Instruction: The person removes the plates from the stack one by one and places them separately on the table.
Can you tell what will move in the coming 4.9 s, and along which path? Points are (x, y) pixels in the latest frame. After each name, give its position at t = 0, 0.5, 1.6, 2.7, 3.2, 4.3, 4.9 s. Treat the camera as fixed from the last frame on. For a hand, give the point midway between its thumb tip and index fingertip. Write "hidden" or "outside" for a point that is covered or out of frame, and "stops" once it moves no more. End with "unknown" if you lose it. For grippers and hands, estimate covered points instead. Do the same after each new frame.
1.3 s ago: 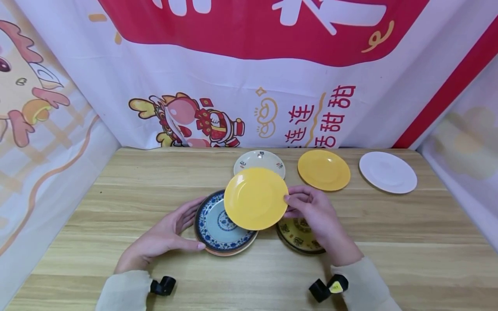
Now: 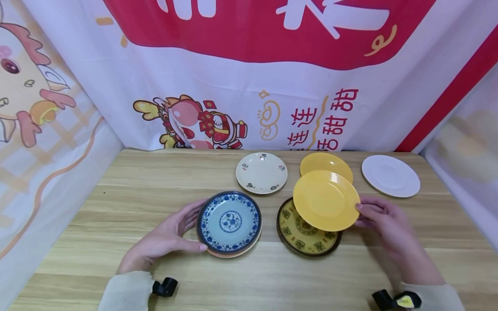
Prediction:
yellow plate: (326, 200) (356, 208) (385, 226) stops
right hand: (352, 202) (382, 213) (412, 228) (409, 235) (412, 229) (310, 199) (274, 204)

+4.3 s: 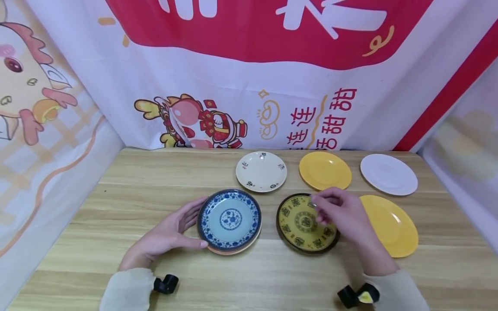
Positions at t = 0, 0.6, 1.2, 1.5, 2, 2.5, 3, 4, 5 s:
blue patterned plate: (230, 220) (230, 220) (230, 220) (230, 220) (230, 219) (230, 220) (233, 220) (237, 219) (261, 210)
right hand: (309, 196) (274, 202) (254, 210) (253, 213) (254, 214) (255, 213) (256, 211) (260, 208) (288, 205)

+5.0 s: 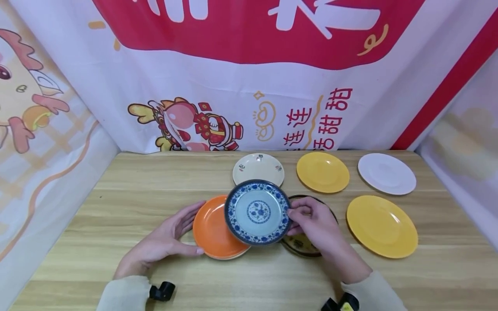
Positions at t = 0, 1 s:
blue patterned plate: (258, 213) (338, 207)
right hand: (285, 207) (363, 212)

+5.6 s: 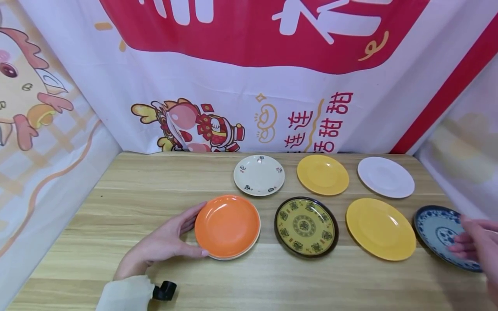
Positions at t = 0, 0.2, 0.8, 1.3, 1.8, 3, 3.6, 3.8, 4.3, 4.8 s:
orange plate: (227, 226) (227, 226) (227, 226) (227, 226) (228, 226) (222, 226) (208, 220) (207, 219) (199, 208) (198, 182)
left hand: (205, 224) (205, 224) (205, 224) (203, 221) (200, 219) (194, 216) (182, 204) (180, 203) (171, 197) (171, 181)
right hand: (455, 219) (400, 205) (274, 221) (250, 226) (245, 227) stops

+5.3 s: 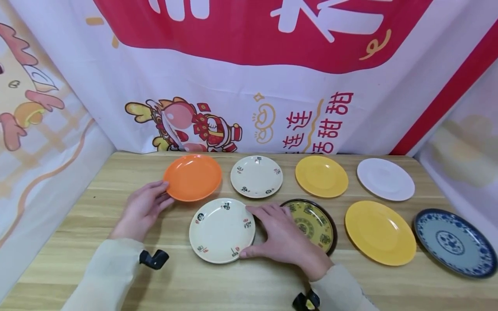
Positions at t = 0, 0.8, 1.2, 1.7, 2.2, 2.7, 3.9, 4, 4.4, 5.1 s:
left hand: (165, 181) (171, 179) (170, 177) (169, 179) (170, 181) (170, 181) (164, 186) (167, 190) (187, 209) (195, 220)

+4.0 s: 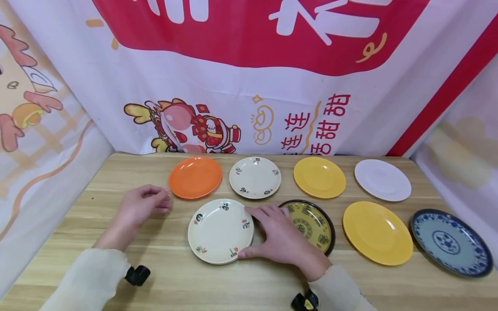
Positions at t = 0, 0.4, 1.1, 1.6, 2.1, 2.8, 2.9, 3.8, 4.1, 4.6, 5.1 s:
cream plate with small motifs: (221, 231) (221, 231) (221, 230) (220, 230) (220, 230) (216, 229) (214, 229) (196, 226) (181, 229) (155, 236) (150, 238)
left hand: (166, 191) (186, 210) (194, 221) (193, 221) (193, 220) (188, 217) (187, 217) (167, 218) (154, 222) (127, 230) (125, 231)

